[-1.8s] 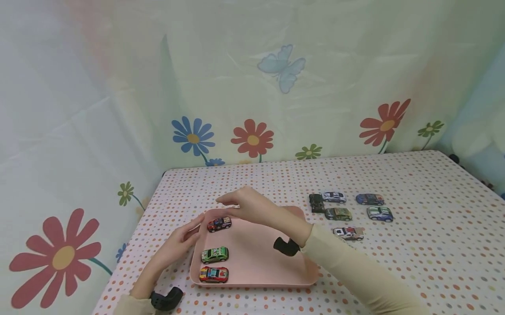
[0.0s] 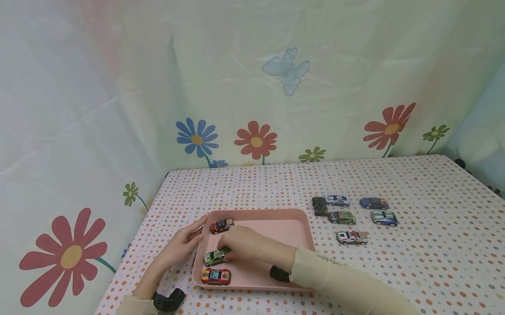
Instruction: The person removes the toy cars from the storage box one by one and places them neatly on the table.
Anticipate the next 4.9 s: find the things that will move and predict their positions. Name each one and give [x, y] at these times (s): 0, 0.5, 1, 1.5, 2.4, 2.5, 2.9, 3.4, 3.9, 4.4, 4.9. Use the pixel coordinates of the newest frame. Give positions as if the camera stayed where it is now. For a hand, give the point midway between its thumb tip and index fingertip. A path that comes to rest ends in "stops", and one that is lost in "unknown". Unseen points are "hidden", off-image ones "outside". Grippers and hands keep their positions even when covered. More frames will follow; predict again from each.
light green toy race car: [217, 256] [216, 254] [228, 227] [281, 198] [382, 218] [387, 221] [392, 233] stops
right hand: [233, 257] [231, 254] [245, 227] [299, 200] [402, 220] [406, 224] [411, 234] [412, 236] [413, 236] [388, 207] [299, 201]

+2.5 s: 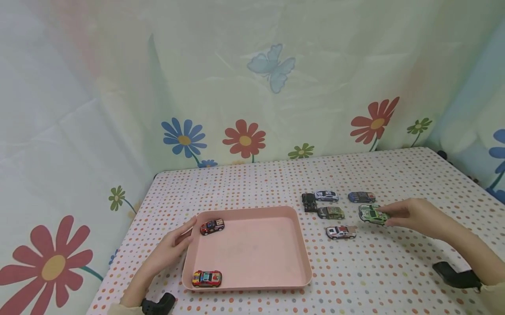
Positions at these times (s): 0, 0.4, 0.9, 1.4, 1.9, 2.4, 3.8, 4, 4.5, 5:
light green toy race car: [374, 215] [379, 226] stops
red, yellow and blue toy car: [207, 279] [207, 279] [207, 279] [207, 279] [207, 279] [207, 279] [205, 279] [206, 278] [204, 278] [205, 260]
right hand: [393, 217] [398, 226] [398, 228] [399, 228] [375, 202] [288, 199] [225, 281] [229, 277] [226, 273] [227, 258]

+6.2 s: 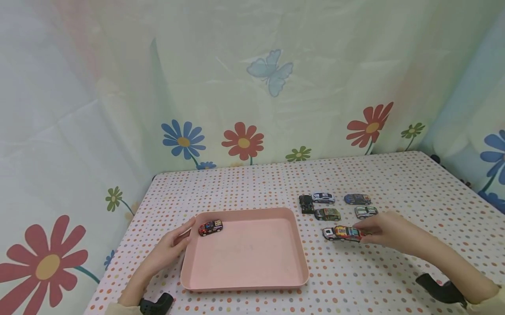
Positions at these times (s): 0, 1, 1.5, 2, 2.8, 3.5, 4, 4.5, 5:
red, yellow and blue toy car: [347, 234] [341, 252] stops
dark red and black toy car: [211, 227] [211, 227] [211, 227] [211, 227] [209, 227] [211, 229] [212, 222] [284, 199] [369, 230]
right hand: [367, 236] [359, 253] [344, 237] [254, 206] [220, 227] [225, 227] [228, 222] [297, 199] [379, 228]

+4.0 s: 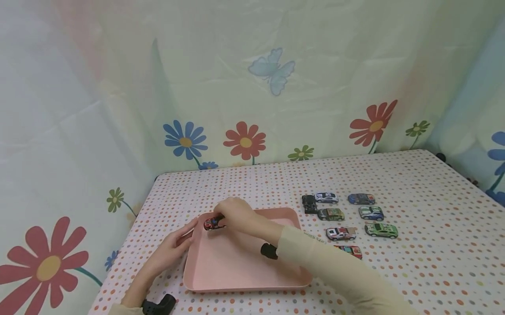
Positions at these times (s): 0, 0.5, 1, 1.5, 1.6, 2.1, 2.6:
dark red and black toy car: [215, 222] [287, 199] [374, 230] [379, 245] [379, 245] [380, 248] [380, 249]
right hand: [230, 222] [299, 199] [384, 228] [396, 245] [395, 245] [395, 248] [395, 250]

